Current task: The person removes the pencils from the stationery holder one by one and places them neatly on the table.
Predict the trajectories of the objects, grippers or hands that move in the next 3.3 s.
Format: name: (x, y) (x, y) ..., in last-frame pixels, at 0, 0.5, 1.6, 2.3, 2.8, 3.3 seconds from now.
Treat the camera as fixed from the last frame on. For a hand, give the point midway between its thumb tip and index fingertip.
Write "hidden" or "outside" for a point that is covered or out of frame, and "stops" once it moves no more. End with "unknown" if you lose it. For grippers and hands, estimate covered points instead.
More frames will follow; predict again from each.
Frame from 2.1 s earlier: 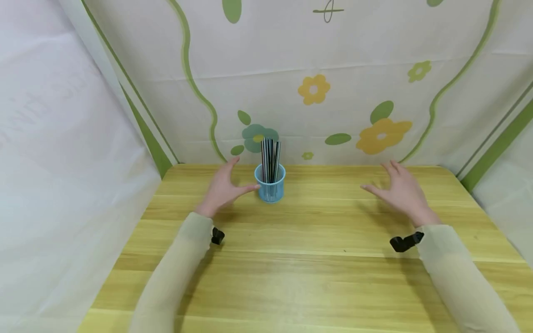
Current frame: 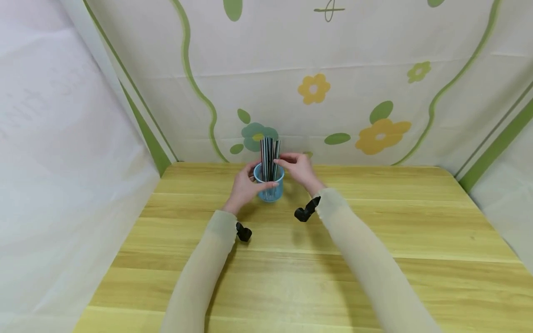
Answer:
teal pencil: hidden hidden (278, 163) (280, 158) (284, 152) (290, 141)
right hand: (276, 157) (274, 159) (278, 152) (281, 148) (285, 141) (291, 130)

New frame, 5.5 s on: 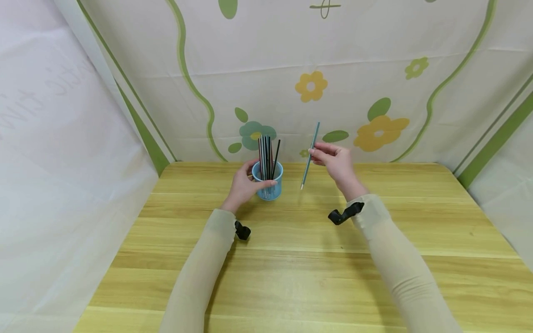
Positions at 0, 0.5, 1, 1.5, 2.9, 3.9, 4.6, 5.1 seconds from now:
teal pencil: (310, 156) (304, 175) (297, 186) (296, 190) (297, 195) stops
right hand: (312, 147) (305, 165) (298, 177) (296, 180) (297, 186) (297, 184) (301, 173) (301, 162)

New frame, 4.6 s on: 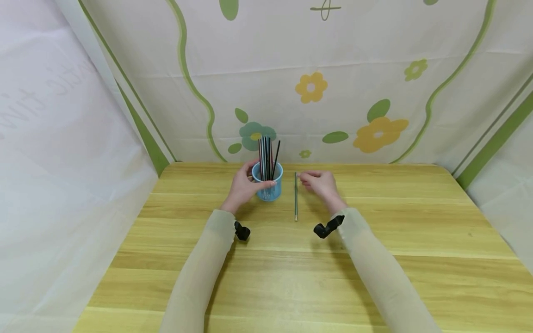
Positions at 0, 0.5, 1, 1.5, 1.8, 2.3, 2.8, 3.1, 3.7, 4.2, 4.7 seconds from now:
right hand: (301, 174) (301, 163) (298, 161) (291, 160) (286, 160) (279, 158) (276, 159) (275, 160) (275, 160) (277, 158) (279, 155)

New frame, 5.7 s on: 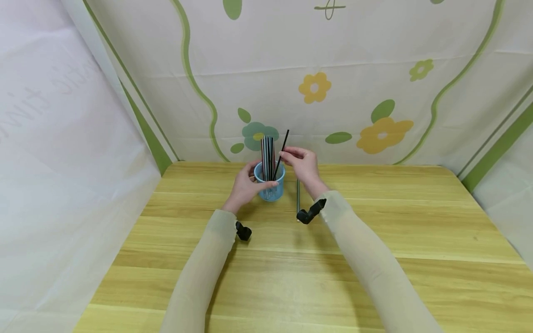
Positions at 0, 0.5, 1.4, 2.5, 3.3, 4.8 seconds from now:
black pencil: (280, 158) (281, 152) (294, 143) (311, 146) (315, 160) (308, 193)
right hand: (282, 149) (284, 143) (297, 134) (314, 136) (317, 149) (310, 180)

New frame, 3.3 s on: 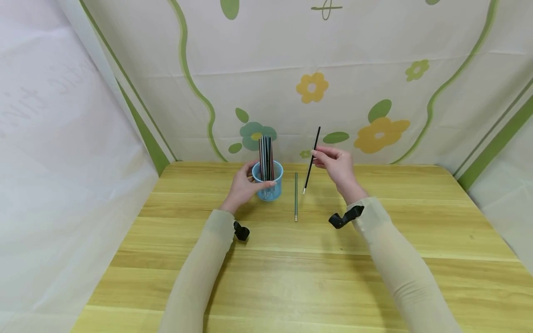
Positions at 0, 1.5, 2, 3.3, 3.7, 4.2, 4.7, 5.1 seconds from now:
black pencil: (312, 160) (306, 193) (304, 195) stops
right hand: (315, 149) (307, 180) (305, 184) (302, 187) (303, 186) (303, 185) (307, 176) (303, 168)

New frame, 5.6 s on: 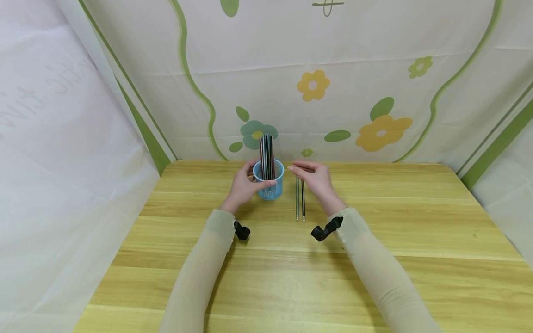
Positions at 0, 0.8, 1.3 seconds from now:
right hand: (292, 164) (276, 153) (272, 153)

